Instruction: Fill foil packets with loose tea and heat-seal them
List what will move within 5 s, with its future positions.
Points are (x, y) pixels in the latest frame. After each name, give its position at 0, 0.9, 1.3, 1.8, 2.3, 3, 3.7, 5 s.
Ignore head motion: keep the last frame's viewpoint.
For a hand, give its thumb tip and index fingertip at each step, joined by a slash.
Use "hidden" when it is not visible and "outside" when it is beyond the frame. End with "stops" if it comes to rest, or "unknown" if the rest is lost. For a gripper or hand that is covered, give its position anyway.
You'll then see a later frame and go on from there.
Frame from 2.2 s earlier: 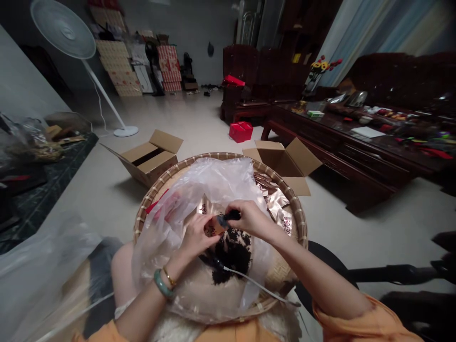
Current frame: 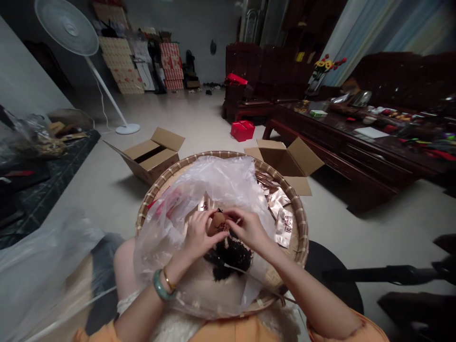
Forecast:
black handheld heat sealer: (211, 256) (211, 261) (208, 254) (219, 215) (219, 220) (228, 218) (226, 215) (229, 213)
copper foil packet: (217, 224) (199, 226) (196, 226) (201, 227) (206, 237) (214, 234) (215, 235) (211, 237)
left hand: (222, 229)/(217, 213) (210, 223)/(204, 217) (207, 221)/(201, 216) (212, 227)/(208, 218) (210, 216)/(209, 212) (223, 239)/(221, 225) (222, 229)/(221, 217) (222, 230)/(218, 230)
right hand: (227, 222)/(221, 216) (204, 256)/(206, 242) (215, 254)/(206, 240) (227, 222)/(224, 217) (227, 226)/(226, 227) (224, 222)/(221, 223) (224, 220)/(218, 216) (229, 216)/(225, 214)

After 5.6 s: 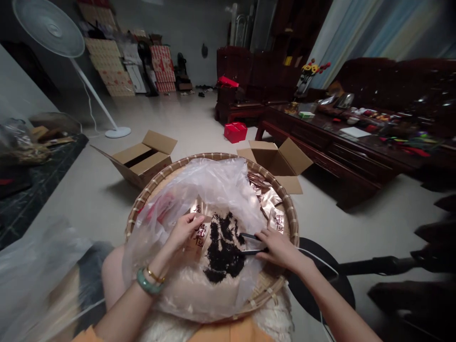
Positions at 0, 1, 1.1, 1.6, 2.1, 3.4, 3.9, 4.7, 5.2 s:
black handheld heat sealer: (254, 245) (270, 250) stops
copper foil packet: (197, 235) (271, 198) stops
copper foil packet: (197, 206) (198, 215) (201, 223) (201, 237) (204, 232) (206, 231) (203, 234) (212, 232) (214, 233)
left hand: (206, 218)/(205, 222) (198, 220)/(200, 214) (199, 222)/(201, 220) (206, 229)/(200, 225) (206, 225)/(200, 220) (198, 224)/(204, 220) (202, 222)/(206, 222) (213, 240)/(216, 221) (209, 244)/(214, 226)
right hand: (257, 251)/(256, 237) (235, 217)/(230, 211) (221, 224)/(217, 211) (214, 220)/(209, 204) (217, 216)/(214, 201) (209, 223)/(204, 225) (207, 230)/(205, 233) (213, 224)/(202, 234) (217, 220)/(206, 244)

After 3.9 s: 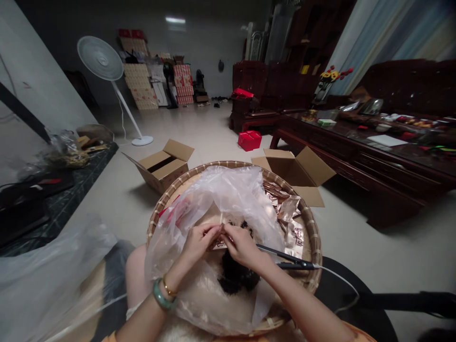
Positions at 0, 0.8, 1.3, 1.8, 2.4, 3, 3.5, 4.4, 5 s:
copper foil packet: (219, 239) (228, 238) (229, 240) (211, 233) (206, 227) (210, 226) (214, 238) (219, 238) (230, 239)
copper foil packet: hidden hidden hidden (227, 239) (227, 239) (226, 241) (220, 216) stops
large translucent plastic bag: (216, 244) (216, 244) (216, 244) (212, 240) (223, 218) (220, 230) stops
dark loose tea leaves: (239, 271) (239, 271) (239, 271) (239, 271) (239, 271) (239, 271) (239, 271) (236, 261) (244, 255)
left hand: (218, 228)/(221, 229) (228, 247)/(231, 228) (224, 251)/(229, 233) (215, 237)/(211, 222) (211, 232)/(207, 228) (215, 232)/(211, 230) (217, 242)/(214, 231) (221, 245)/(220, 231) (231, 247)/(233, 231)
right hand: (222, 236)/(221, 239) (229, 230)/(218, 239) (233, 227)/(222, 251) (248, 214)/(251, 203) (280, 208)/(278, 198) (237, 241)/(235, 232) (230, 227)/(228, 214) (242, 266)/(229, 254) (250, 240)/(242, 234)

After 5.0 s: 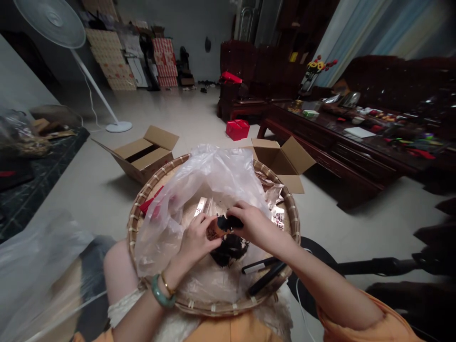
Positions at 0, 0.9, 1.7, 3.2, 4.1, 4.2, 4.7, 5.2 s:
black handheld heat sealer: (265, 273) (259, 275) (264, 276) (264, 276) (244, 238) (235, 237) (234, 234) (233, 232)
copper foil packet: (216, 229) (213, 233) (207, 228) (218, 241) (222, 255) stops
dark loose tea leaves: (229, 244) (232, 243) (224, 249) (239, 249) stops
left hand: (217, 236)/(219, 220) (216, 238)/(214, 221) (210, 232)/(208, 215) (226, 233)/(226, 230) (234, 253)/(232, 238) (236, 254)/(233, 240) (226, 230)/(226, 227) (224, 227)/(224, 226)
right hand: (236, 229)/(228, 223) (264, 283)/(252, 260) (229, 246)/(225, 249) (240, 245)/(234, 230) (244, 246)/(241, 232) (236, 245)/(233, 237) (233, 242)/(230, 237) (231, 240)/(229, 237)

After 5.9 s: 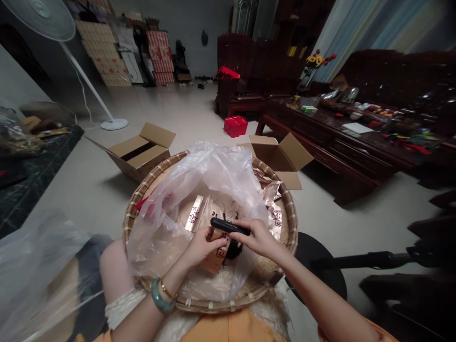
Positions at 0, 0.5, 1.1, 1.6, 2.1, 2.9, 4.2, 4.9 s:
black handheld heat sealer: (231, 227) (228, 226) (236, 233) (240, 236) (240, 236) hidden hidden hidden
copper foil packet: (216, 252) (216, 250) (210, 236) (226, 253) (250, 218) (276, 179) stops
copper foil packet: (195, 213) (195, 213) (195, 213) (195, 213) (200, 210) (215, 233) (209, 248) (212, 242)
left hand: (228, 241)/(227, 233) (218, 220)/(219, 218) (217, 230)/(215, 226) (223, 220)/(225, 230) (200, 221)/(197, 209) (210, 231)/(214, 234) (213, 228)/(216, 236) (216, 228)/(219, 234)
right hand: (231, 236)/(228, 229) (229, 234)/(226, 231) (237, 234)/(237, 226) (234, 225)/(236, 230) unknown

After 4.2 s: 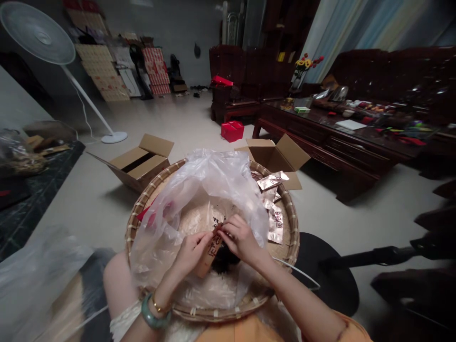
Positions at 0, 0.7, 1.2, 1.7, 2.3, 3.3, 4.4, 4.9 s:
black handheld heat sealer: hidden hidden hidden hidden hidden (234, 237) (236, 201) (237, 201)
copper foil packet: (209, 254) (211, 247) (208, 251) (211, 235) (217, 228) (192, 225) hidden hidden
large translucent plastic bag: (200, 229) (200, 229) (200, 229) (200, 229) (200, 229) (200, 229) (203, 221) (208, 211)
left hand: (213, 234)/(217, 242) (216, 233)/(220, 239) (215, 229)/(217, 234) (216, 224)/(218, 228) (220, 235)/(220, 215) (199, 221)/(194, 217) unknown
right hand: (220, 232)/(220, 236) (220, 239)/(217, 242) (222, 235)/(217, 237) (213, 234)/(223, 247) (221, 219)/(215, 226) (246, 247)/(239, 225) (243, 209)/(245, 201) unknown

